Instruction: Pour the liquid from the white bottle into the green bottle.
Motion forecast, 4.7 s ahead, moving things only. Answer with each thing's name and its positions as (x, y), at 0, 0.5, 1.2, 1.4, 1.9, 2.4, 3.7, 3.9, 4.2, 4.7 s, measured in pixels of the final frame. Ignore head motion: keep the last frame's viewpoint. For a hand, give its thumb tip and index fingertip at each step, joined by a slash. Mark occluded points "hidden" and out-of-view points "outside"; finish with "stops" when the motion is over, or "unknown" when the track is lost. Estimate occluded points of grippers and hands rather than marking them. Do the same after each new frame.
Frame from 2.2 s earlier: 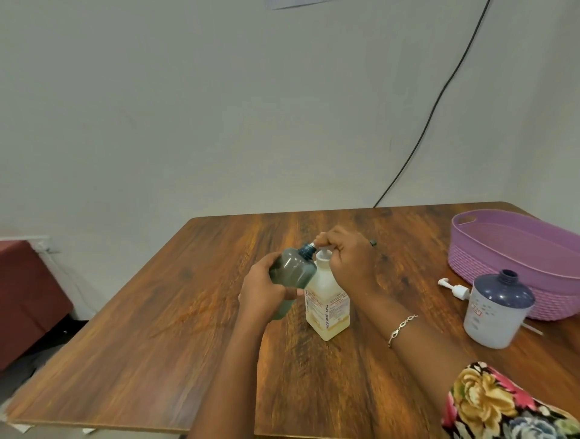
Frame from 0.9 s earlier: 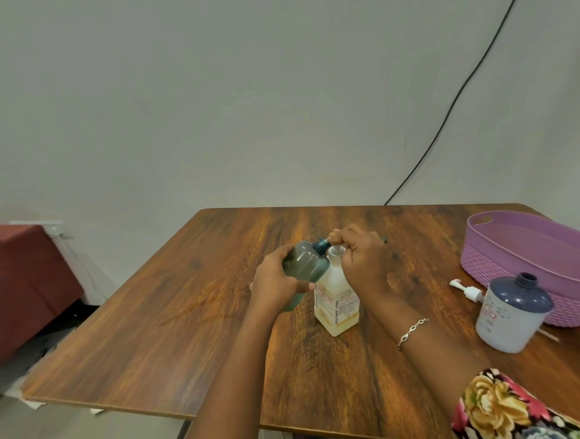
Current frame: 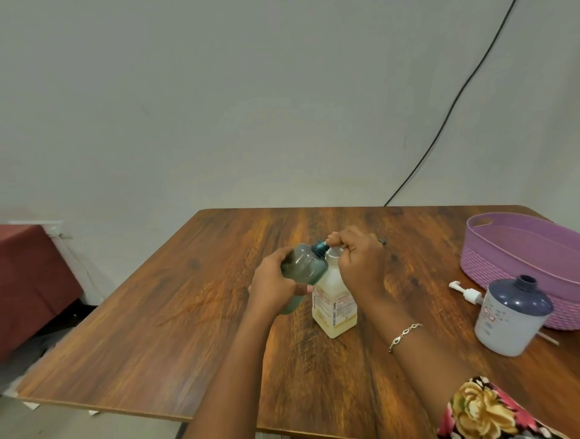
right hand: (347, 244)/(329, 241) (345, 238)/(327, 240) (347, 235)/(329, 235) (348, 246)/(329, 241) (348, 245)/(329, 239) (350, 250)/(329, 242) (348, 243)/(327, 239) (351, 248)/(330, 235) (352, 243)/(328, 229) (341, 224)/(337, 222)

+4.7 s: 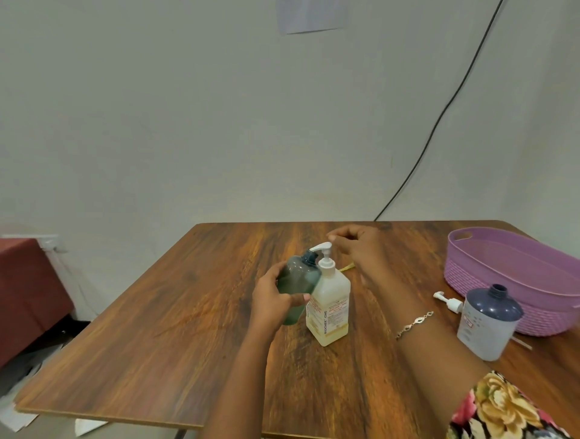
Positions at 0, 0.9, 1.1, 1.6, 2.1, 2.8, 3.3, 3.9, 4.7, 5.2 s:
right hand: (330, 238)/(327, 236) (321, 248)/(324, 245) (323, 251)/(325, 250) (321, 247)/(323, 245) (321, 243)/(323, 241) (320, 249)/(324, 250) (320, 248)/(323, 250) (318, 241)/(323, 241) (318, 247)/(323, 248) (316, 241)/(320, 244)

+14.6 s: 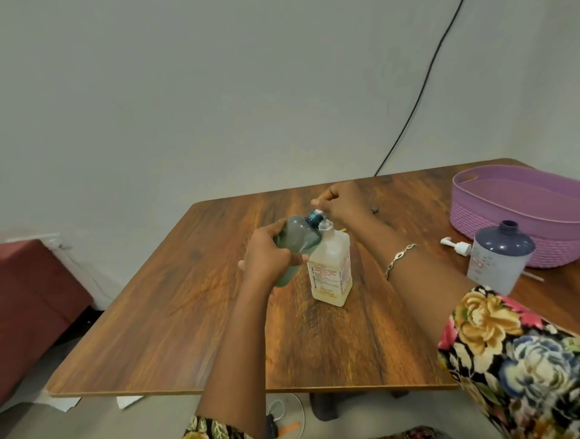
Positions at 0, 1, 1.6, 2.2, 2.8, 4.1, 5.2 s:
right hand: (311, 201)/(316, 204) (311, 206)/(315, 208) (316, 214)/(318, 215) (313, 209)/(318, 208) (314, 206)/(317, 207) (312, 207)/(317, 206) (308, 204)/(316, 207)

